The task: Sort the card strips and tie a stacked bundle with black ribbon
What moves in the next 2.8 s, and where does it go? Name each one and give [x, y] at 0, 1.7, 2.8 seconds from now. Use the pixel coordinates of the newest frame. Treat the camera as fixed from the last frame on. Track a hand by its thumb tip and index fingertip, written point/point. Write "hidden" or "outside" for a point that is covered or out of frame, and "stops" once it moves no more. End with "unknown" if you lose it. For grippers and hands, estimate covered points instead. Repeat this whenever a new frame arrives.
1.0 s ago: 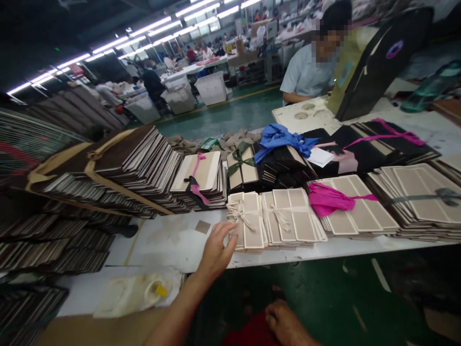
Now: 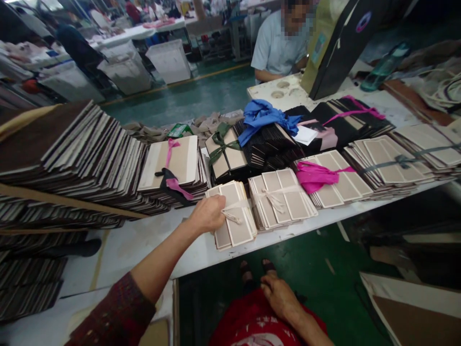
card bundle tied with cream ribbon: [232, 215] [180, 237] [178, 244]
left hand: [220, 213]/[222, 209] [166, 235]/[170, 231] outside
right hand: [265, 286]/[259, 285] [254, 277]/[251, 274] outside

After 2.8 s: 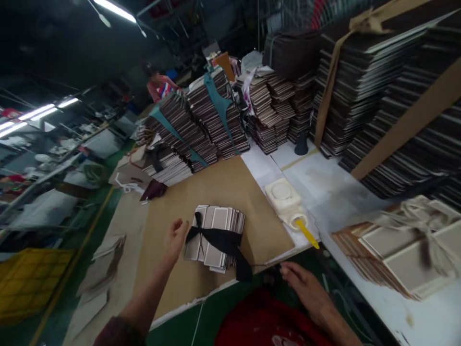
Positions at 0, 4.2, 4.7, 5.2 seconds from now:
card bundle tied with black ribbon: [215, 237] outside outside outside
left hand: [190, 219]/[184, 219] [413, 318]/[371, 282] outside/[431, 283] outside/[429, 281]
right hand: [283, 267]/[278, 265] outside unknown

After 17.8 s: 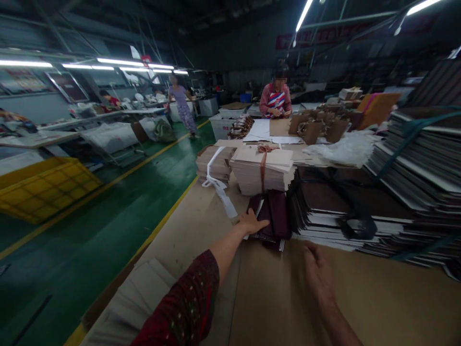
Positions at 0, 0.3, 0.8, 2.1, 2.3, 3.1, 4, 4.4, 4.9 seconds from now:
large stack of maroon and white card strips: [268, 216] [266, 215] [265, 216] [261, 213] [266, 218] [262, 216] [256, 261] outside outside
right hand: [305, 251]/[303, 246] [274, 224]/[276, 213] [272, 217]/[280, 208] [250, 212]/[254, 203] [247, 216]/[250, 211] [270, 218]/[276, 225] [261, 275]/[265, 263] outside outside

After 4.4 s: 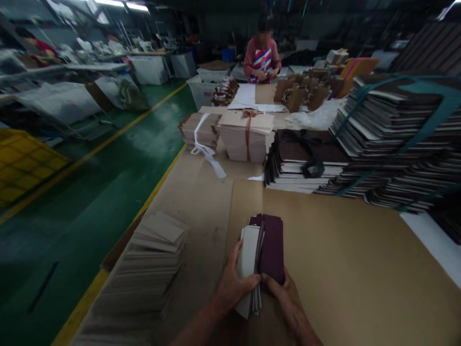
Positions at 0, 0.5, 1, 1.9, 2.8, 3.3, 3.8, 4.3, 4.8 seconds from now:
large stack of maroon and white card strips: [261, 258] [285, 319] [286, 307] [288, 318] [285, 316] [286, 317] [290, 319] [280, 318] [284, 314]
small bunch of white-backed card strips: hidden hidden hidden hidden [343, 319] outside outside stops
small bunch of white-backed card strips: hidden hidden hidden hidden hidden hidden hidden [302, 305] [335, 330]
left hand: [256, 277]/[241, 242] [263, 328]/[249, 297] [275, 334]/[246, 297] [268, 317]/[247, 292] stops
right hand: [266, 274]/[269, 262] [298, 345]/[305, 319] [291, 335]/[314, 305] [314, 334]/[315, 302] [308, 321]/[319, 299] [359, 341]/[348, 328] [330, 320]/[336, 293] [289, 310]/[306, 283] [338, 314]/[327, 297]

